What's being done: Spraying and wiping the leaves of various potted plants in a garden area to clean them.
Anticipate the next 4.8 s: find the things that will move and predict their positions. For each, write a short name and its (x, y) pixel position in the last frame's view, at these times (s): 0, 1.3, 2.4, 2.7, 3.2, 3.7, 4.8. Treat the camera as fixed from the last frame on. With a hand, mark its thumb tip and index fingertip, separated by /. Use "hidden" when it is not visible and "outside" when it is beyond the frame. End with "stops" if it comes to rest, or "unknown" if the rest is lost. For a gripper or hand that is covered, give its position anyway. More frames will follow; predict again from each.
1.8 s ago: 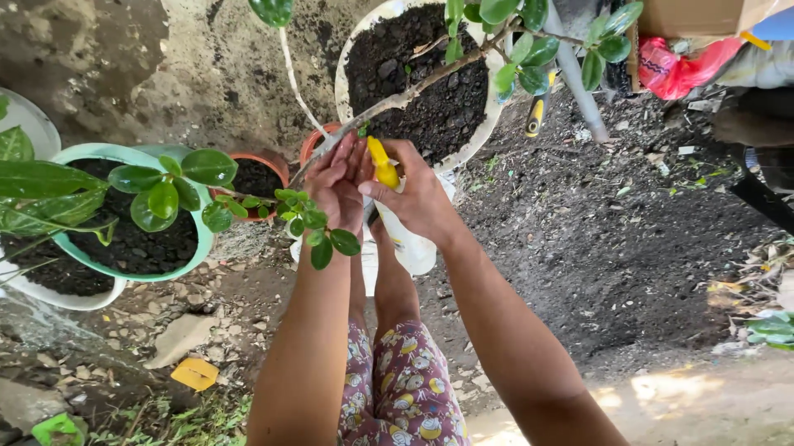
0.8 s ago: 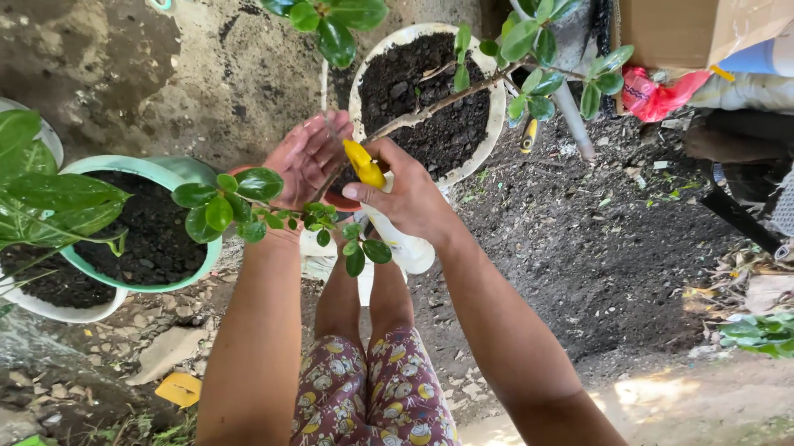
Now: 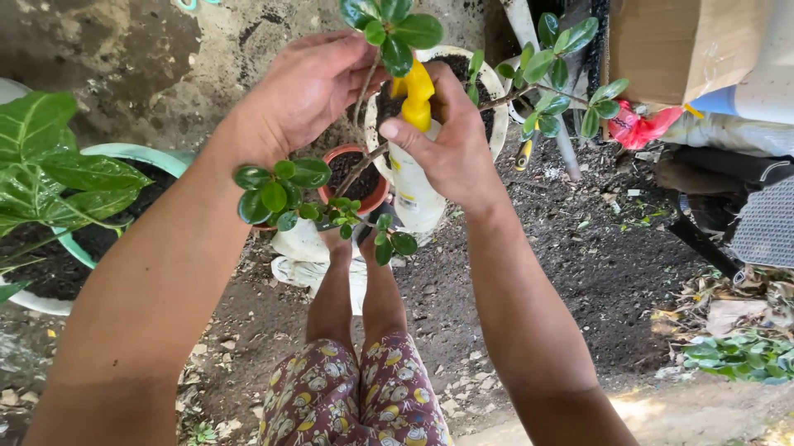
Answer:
white spray bottle with yellow nozzle: (414, 155) (419, 262) (396, 283) (417, 287) (451, 269) (434, 215) (415, 217)
left hand: (363, 38)/(388, 40) (291, 146)/(340, 144) (294, 181)/(328, 167) (321, 192)/(359, 180) (396, 176)/(414, 168) (398, 159)/(418, 155) (384, 186)/(402, 180)
right hand: (377, 131)/(399, 83) (396, 266)/(381, 222) (369, 300)/(388, 259) (386, 307)/(410, 260) (431, 254)/(454, 214) (424, 166)/(438, 156) (402, 170)/(423, 165)

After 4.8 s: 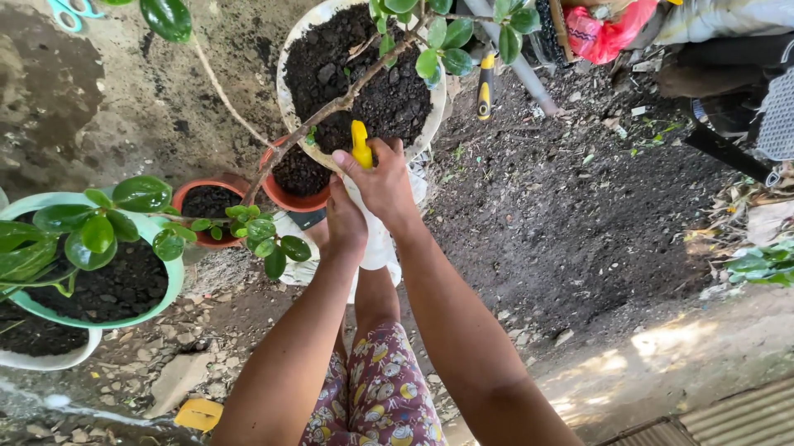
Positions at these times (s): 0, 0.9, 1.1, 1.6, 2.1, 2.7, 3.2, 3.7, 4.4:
white spray bottle with yellow nozzle: (368, 204) (372, 197) (372, 196) (378, 193) (372, 193) (403, 173) (385, 206) (353, 218) (296, 186)
left hand: (331, 176)/(354, 166) (333, 169)/(357, 162) (334, 171)/(353, 164) (360, 172)/(369, 170) (367, 174)/(373, 159) (382, 146)/(415, 169) (368, 198)/(386, 188) (343, 201)/(356, 197) (292, 196)/(301, 190)
right hand: (336, 158)/(365, 148) (335, 148)/(362, 138) (328, 150)/(361, 142) (340, 153)/(376, 152) (340, 142)/(381, 140) (382, 132)/(415, 113) (338, 175)/(362, 159) (329, 203)/(348, 163) (304, 159)/(282, 154)

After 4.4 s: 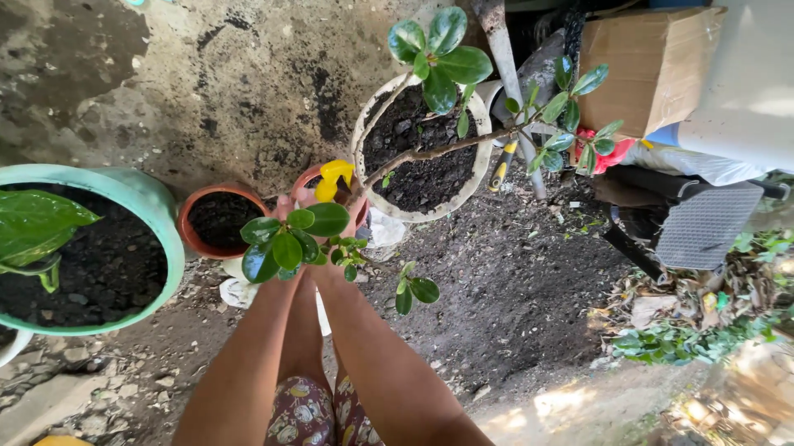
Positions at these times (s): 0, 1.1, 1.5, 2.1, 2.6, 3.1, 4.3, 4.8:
white spray bottle with yellow nozzle: (323, 213) (309, 213) (294, 238) (271, 203) (223, 198) (221, 146) (551, 234) (527, 207)
left hand: (308, 220)/(313, 214) (277, 197)/(297, 207) (278, 249)/(279, 252) (275, 227)/(270, 213) (204, 182)/(244, 175) (206, 160)/(172, 133) (529, 275)/(517, 235) (536, 255)/(505, 218)
right hand: (353, 193)/(324, 181) (301, 191)/(330, 183) (272, 249)/(288, 231) (251, 233)/(274, 199) (197, 193)/(250, 147) (168, 146)/(241, 118) (572, 208)/(574, 182) (534, 180)/(529, 158)

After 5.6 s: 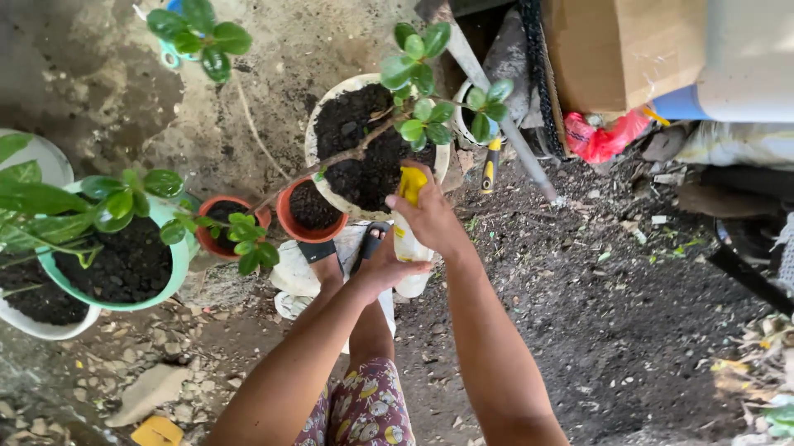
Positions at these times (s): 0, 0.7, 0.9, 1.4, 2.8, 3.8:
white spray bottle with yellow nozzle: (411, 229) (276, 290) (230, 297) (188, 281) (252, 297) (395, 258)
left hand: (428, 266)/(417, 227) (277, 293)/(283, 270) (210, 228)/(217, 218) (134, 181)/(161, 175) (178, 207)/(129, 171) (384, 172)/(383, 148)
right hand: (389, 199)/(403, 165) (235, 312)/(250, 270) (203, 314)/(221, 269) (154, 285)/(175, 245) (214, 282)/(251, 241) (383, 223)/(410, 200)

